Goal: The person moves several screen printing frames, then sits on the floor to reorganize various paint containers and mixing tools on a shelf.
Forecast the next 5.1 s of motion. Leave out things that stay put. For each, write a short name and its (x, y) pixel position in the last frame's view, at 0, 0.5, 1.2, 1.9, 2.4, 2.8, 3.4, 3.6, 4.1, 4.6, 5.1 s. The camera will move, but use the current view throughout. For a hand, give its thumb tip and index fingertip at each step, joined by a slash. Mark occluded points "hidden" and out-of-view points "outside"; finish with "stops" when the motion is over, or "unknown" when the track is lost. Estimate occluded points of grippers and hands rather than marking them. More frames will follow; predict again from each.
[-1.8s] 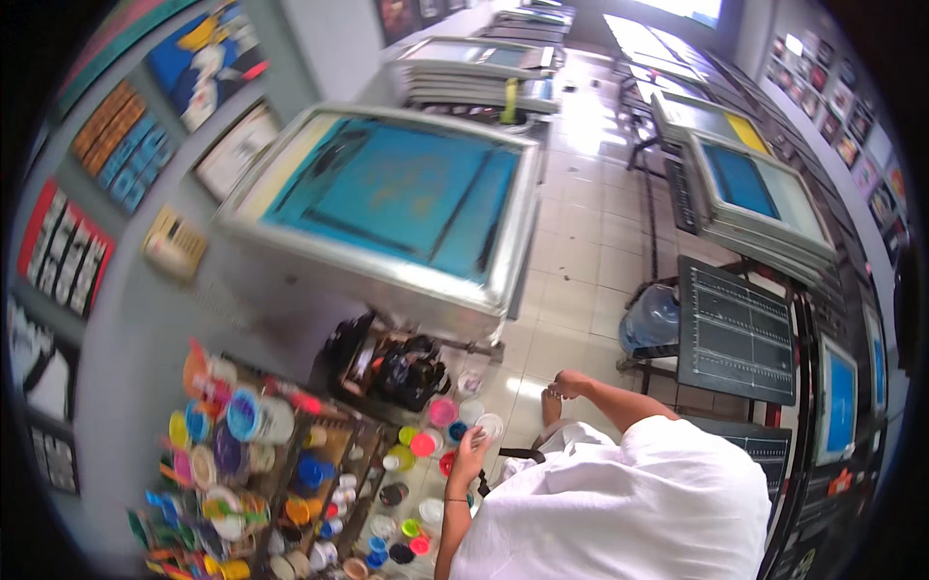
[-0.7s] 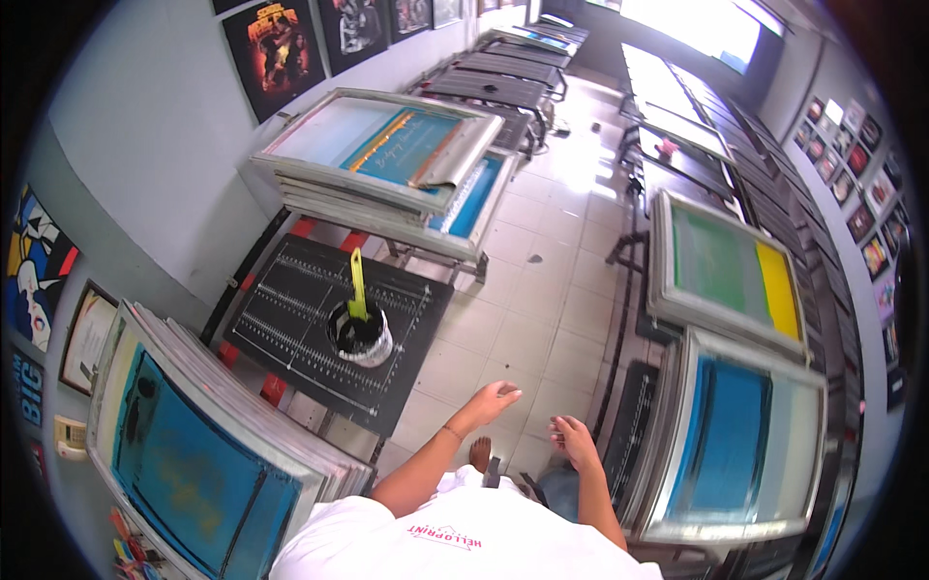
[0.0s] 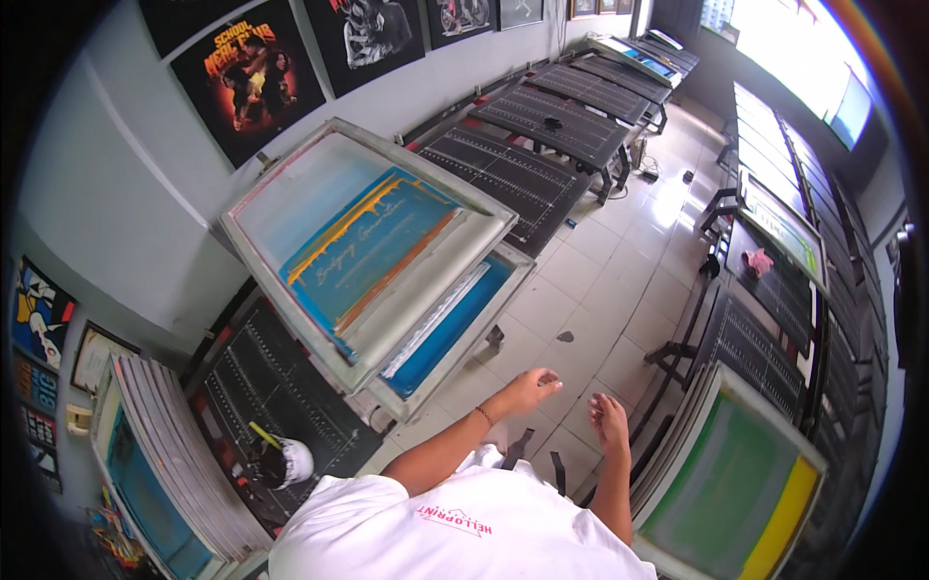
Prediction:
screen frame with yellow ink and squeegee: (363, 246) (363, 246) (363, 246) (363, 246) (368, 244) (346, 236) (340, 215) stops
small black object: (552, 125) (552, 125) (552, 125) (552, 125) (552, 125) (552, 125) (552, 125) (552, 125) (676, 166) hidden hidden
left hand: (560, 388)/(554, 382) (630, 267)/(623, 272) (596, 161)/(588, 163) (288, 394)/(292, 420) (289, 363)/(290, 379) (261, 379)/(256, 398) (561, 150)/(557, 151) (553, 144)/(541, 139) (671, 169)/(668, 175) (751, 212)/(750, 225) (748, 181)/(740, 179)
right hand: (602, 396)/(593, 396) (666, 328)/(659, 329) (635, 193)/(629, 200) (468, 170)/(457, 182) (444, 185)/(441, 192) (432, 193)/(438, 188) (634, 181)/(627, 187) (668, 191)/(663, 197) (693, 176)/(695, 179) (751, 272)/(758, 280) (767, 257)/(760, 260)

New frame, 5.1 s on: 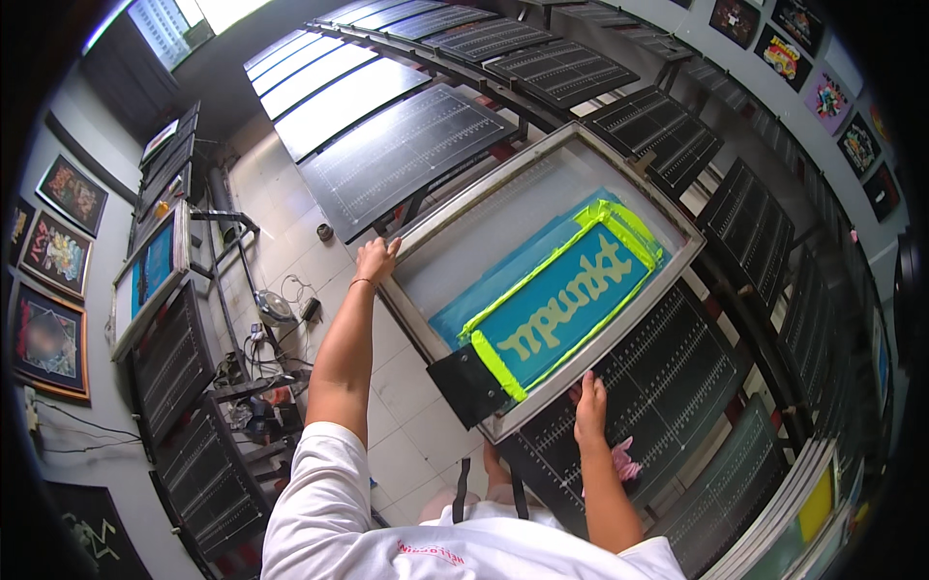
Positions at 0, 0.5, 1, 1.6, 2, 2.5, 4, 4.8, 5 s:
screen frame with neon green ink: (540, 278) (522, 278) (279, 342) (196, 518) (191, 505) (203, 499) outside stops
left hand: (398, 241)/(383, 246) (389, 238)/(389, 268) (247, 436)/(273, 444) (281, 571)/(313, 569) (274, 531)/(304, 529) (282, 528)/(306, 523) outside unknown
right hand: (590, 371)/(578, 371) (606, 354)/(596, 354) (440, 277)/(438, 280) (196, 400)/(209, 399) (179, 414)/(189, 408) (187, 411)/(196, 411) outside outside outside

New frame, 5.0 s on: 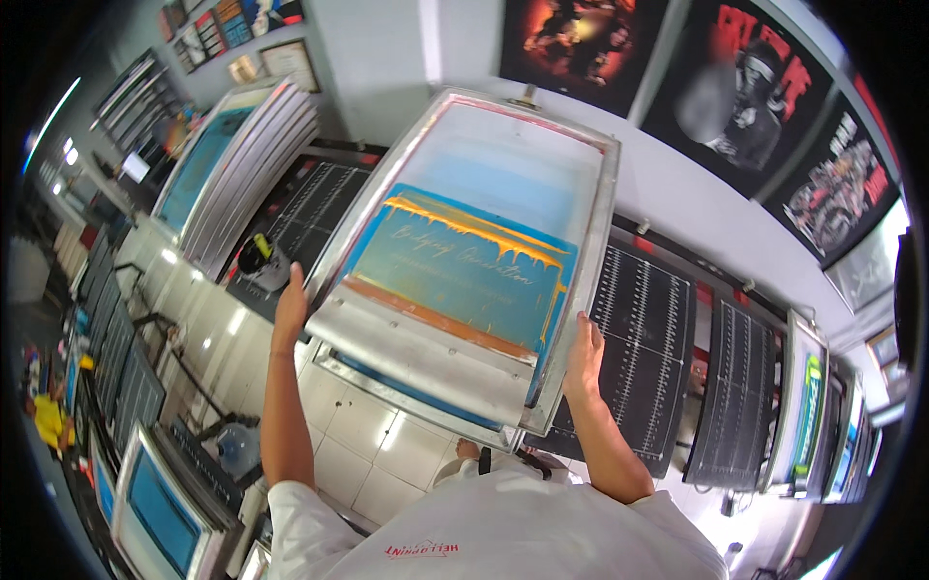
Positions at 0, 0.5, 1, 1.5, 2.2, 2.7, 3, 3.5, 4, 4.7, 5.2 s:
screen frame with yellow ink and squeegee: (467, 254) (628, 312) (708, 369) (714, 380) (716, 376) (706, 371) (696, 366) (736, 372) stops
blue screen frame with small label design: hidden (454, 233) (454, 233) (454, 233) (454, 233) (454, 233) (454, 233) (454, 233) (454, 233) (465, 252) (574, 271)
left hand: (297, 265)/(301, 275) (492, 417)/(471, 426) (635, 447)/(611, 458) (646, 448)/(629, 457) (659, 451)/(633, 460) (662, 457)/(636, 453) (648, 449)/(632, 442) (594, 396)/(589, 381) (334, 243)/(329, 239) (350, 236)/(345, 254) (446, 303)/(434, 296)
right hand: (584, 317)/(573, 323) (746, 392)/(729, 392) (764, 429)/(759, 426) (758, 429)/(749, 435) (762, 427)/(756, 436) (760, 418)/(751, 424) (759, 426)/(761, 424) (722, 429)/(726, 419) (602, 375)/(601, 362) (553, 306)/(541, 304) (686, 357)/(673, 351)

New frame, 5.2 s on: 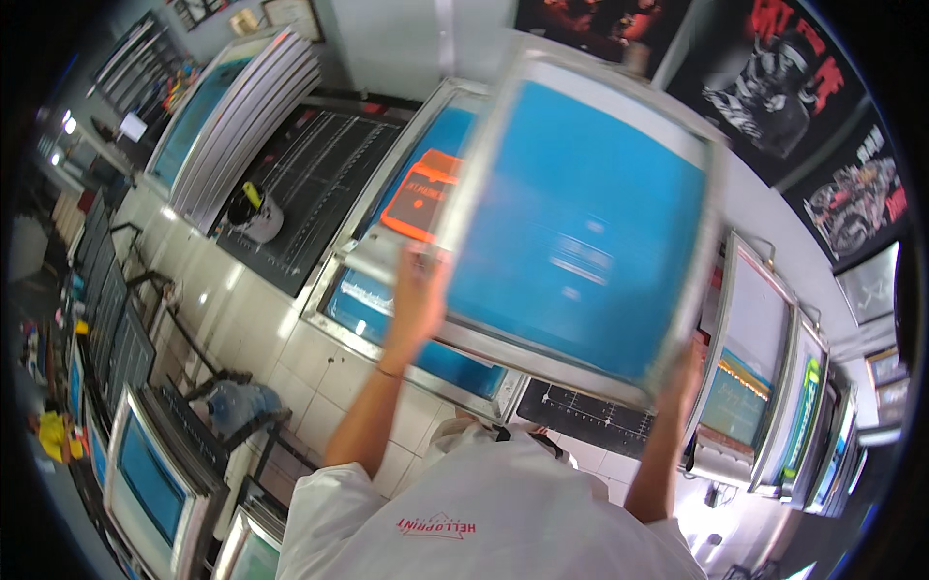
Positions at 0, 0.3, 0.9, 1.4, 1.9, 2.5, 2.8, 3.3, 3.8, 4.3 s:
blue screen frame with small label design: (584, 232) (700, 301) (508, 210) (465, 190) (468, 189) (468, 189) (477, 192) (467, 192) (463, 193) (478, 181)
left hand: (441, 256)/(428, 247) (589, 339)/(567, 319) (395, 194)/(371, 199) (352, 178)/(346, 199) (313, 180)/(326, 199) (333, 246)/(330, 235) (339, 231)/(336, 227) (341, 206)/(348, 211) (324, 201)/(346, 214) (350, 421)/(365, 420)
right hand: (694, 338)/(681, 331) (764, 426)/(754, 417) (621, 286)/(606, 289) (554, 256)/(549, 261) (570, 268)/(565, 273) (560, 284)/(546, 294) (558, 287)/(543, 292) (571, 294)/(552, 296) (580, 284)/(566, 284) (613, 364)/(602, 360)

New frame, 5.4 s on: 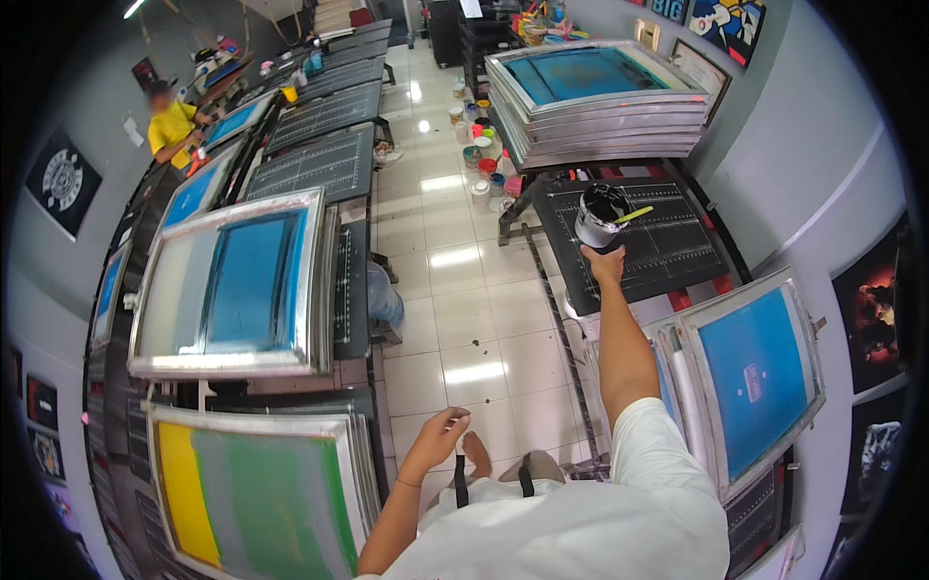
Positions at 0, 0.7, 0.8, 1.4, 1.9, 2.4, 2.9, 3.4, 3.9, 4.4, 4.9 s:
black ink tub with lime green spatula: (601, 217) (616, 223) (617, 214) (434, 90) (449, 79) (476, 65) (480, 38) (492, 49) (520, 89) (514, 102) (526, 107)
left hand: (466, 419)/(467, 416) (449, 249)/(452, 257) (451, 237)/(453, 248) (403, 145)/(407, 155) (388, 127)/(391, 136) (413, 94)/(414, 102) (459, 66)/(460, 71) (452, 65)/(450, 71) (450, 78)/(447, 82) (452, 87)/(449, 90) (469, 108)/(467, 111)
right hand: (583, 248)/(625, 245) (602, 240)/(630, 241) (600, 239)/(624, 233) (424, 114)/(440, 102) (437, 89)/(461, 87) (465, 74)/(487, 75) (468, 45)/(488, 47) (479, 54)/(495, 58) (507, 92)/(519, 100) (501, 104)/(513, 114) (513, 108)/(525, 115)

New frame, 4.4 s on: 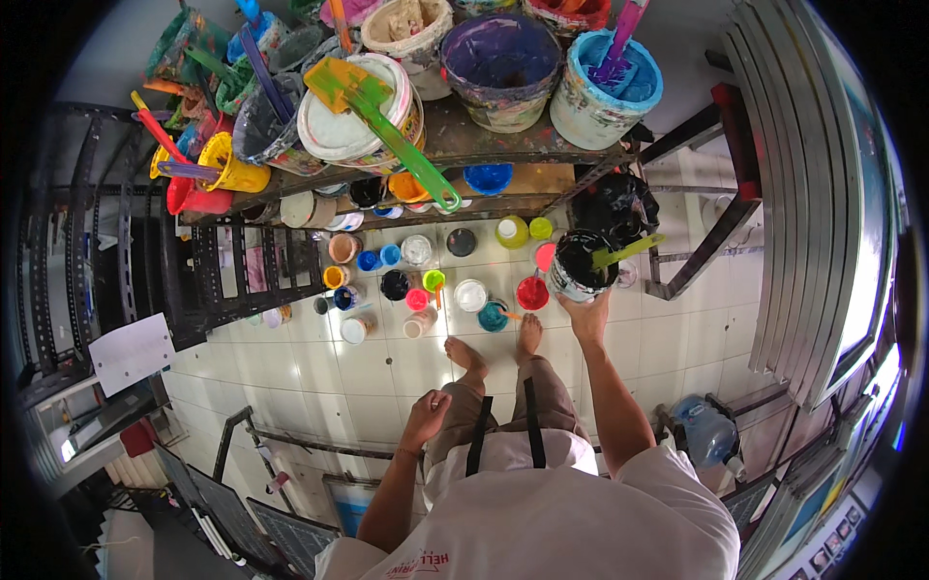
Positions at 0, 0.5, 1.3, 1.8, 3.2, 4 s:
black ink tub with lime green spatula: (584, 267) (564, 232) (569, 207) (547, 177) (544, 169) (545, 168)
left hand: (448, 398)/(445, 398) (440, 337)/(439, 337) (452, 286)/(454, 283) (484, 210)/(468, 191) (488, 183)/(456, 169) (364, 289)/(370, 287)
right hand: (560, 295)/(599, 272) (535, 258)/(565, 235) (541, 232)/(558, 220) (524, 200)/(567, 184) (523, 196)/(577, 189) (479, 271)/(481, 260)

